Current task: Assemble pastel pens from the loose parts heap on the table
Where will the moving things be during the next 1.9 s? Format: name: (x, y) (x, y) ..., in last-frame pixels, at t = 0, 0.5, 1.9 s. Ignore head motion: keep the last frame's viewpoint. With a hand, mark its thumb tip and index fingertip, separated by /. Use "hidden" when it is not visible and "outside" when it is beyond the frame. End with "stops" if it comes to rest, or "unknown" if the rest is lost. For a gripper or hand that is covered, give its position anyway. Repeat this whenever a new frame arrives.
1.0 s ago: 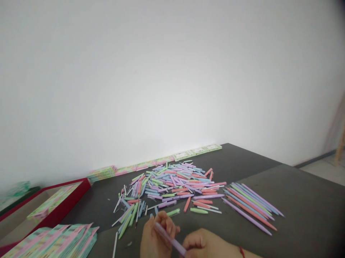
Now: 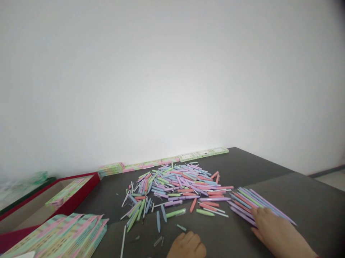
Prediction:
purple pen: (249, 220) (256, 224) (256, 224)
green rear pen barrel: (176, 213) (176, 213) (189, 236)
left hand: (202, 244)/(199, 254) (170, 230)/(178, 221) (193, 248)/(195, 239)
right hand: (255, 225)/(250, 219) (189, 210)/(183, 211) (179, 193)/(180, 193)

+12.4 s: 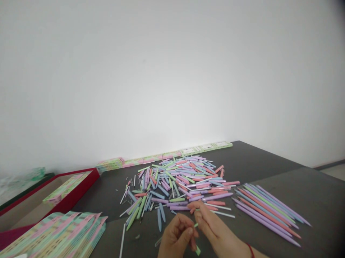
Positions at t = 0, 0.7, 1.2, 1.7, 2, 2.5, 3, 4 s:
green rear pen barrel: (197, 249) (196, 247) (196, 247) (193, 246) (195, 250) (197, 248) (186, 224) (192, 229)
small green pen plunger: (196, 225) (195, 225) (191, 229) (191, 224) (194, 215) (198, 201) (195, 216) hidden
left hand: (193, 227)/(192, 229) (192, 228)/(190, 231) (192, 232)/(196, 234) (190, 225)/(188, 230) (190, 227)/(192, 234) (190, 253)/(202, 241) (186, 224)/(189, 225) (187, 233)/(195, 232)
right hand: (198, 214)/(189, 210) (198, 218)/(188, 208) (197, 241)/(184, 209) (190, 225)/(194, 229) (189, 227)/(191, 229) (200, 198)/(202, 203) (199, 215)/(196, 215) (222, 210)/(215, 209)

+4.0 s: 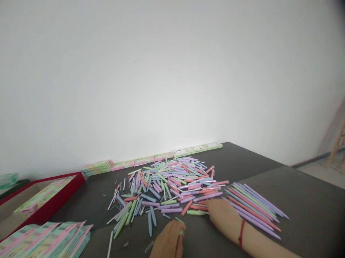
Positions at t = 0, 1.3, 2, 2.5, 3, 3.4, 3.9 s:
green rear pen barrel: (181, 233) (169, 240) stops
right hand: (213, 211)/(206, 210) (155, 208)/(155, 208) (163, 207)/(161, 208) (179, 226)/(175, 224) (185, 216)/(178, 215) (175, 225)/(175, 224) (177, 218)/(172, 221)

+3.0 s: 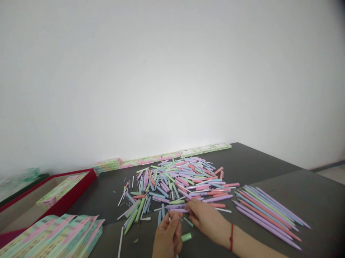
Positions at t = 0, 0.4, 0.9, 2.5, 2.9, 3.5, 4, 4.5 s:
green tapered front pen barrel: hidden hidden hidden hidden hidden hidden (180, 191) (203, 209)
white ink refill: (171, 222) (173, 225) (172, 222) (181, 229) (184, 229) (187, 230) (185, 220) (191, 225)
left hand: (178, 213)/(179, 219) (183, 217)/(184, 221) (183, 215)/(183, 219) (185, 223)/(187, 231) (187, 225)/(190, 228) (188, 226)/(190, 236) (187, 219)/(188, 227) (189, 227)/(193, 231)
right hand: (194, 216)/(187, 215) (184, 225)/(184, 224) (187, 218)/(181, 221) (186, 221)/(185, 220) (187, 225)/(185, 224) unknown

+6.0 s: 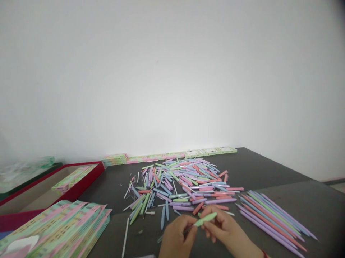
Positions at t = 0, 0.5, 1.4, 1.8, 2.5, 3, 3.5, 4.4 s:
green rear pen barrel: hidden hidden (179, 219) (175, 213) (176, 215) (184, 223) (187, 227) (190, 228)
green tapered front pen barrel: (205, 219) (202, 232) (211, 211) (211, 208) (210, 209) (205, 219) (201, 225) (202, 227)
left hand: (192, 229)/(197, 226) (188, 238)/(196, 213) (175, 223)/(179, 223) (171, 215)/(176, 217) (170, 217)/(176, 218) (176, 226)/(182, 226) (179, 230)/(187, 230) (188, 230)/(193, 229)
right hand: (202, 222)/(201, 221) (203, 239)/(198, 239) (214, 215)/(212, 217) (214, 214)/(211, 216) (213, 214)/(211, 216) (207, 222)/(204, 226) (202, 226)/(207, 240) (201, 234)/(201, 231)

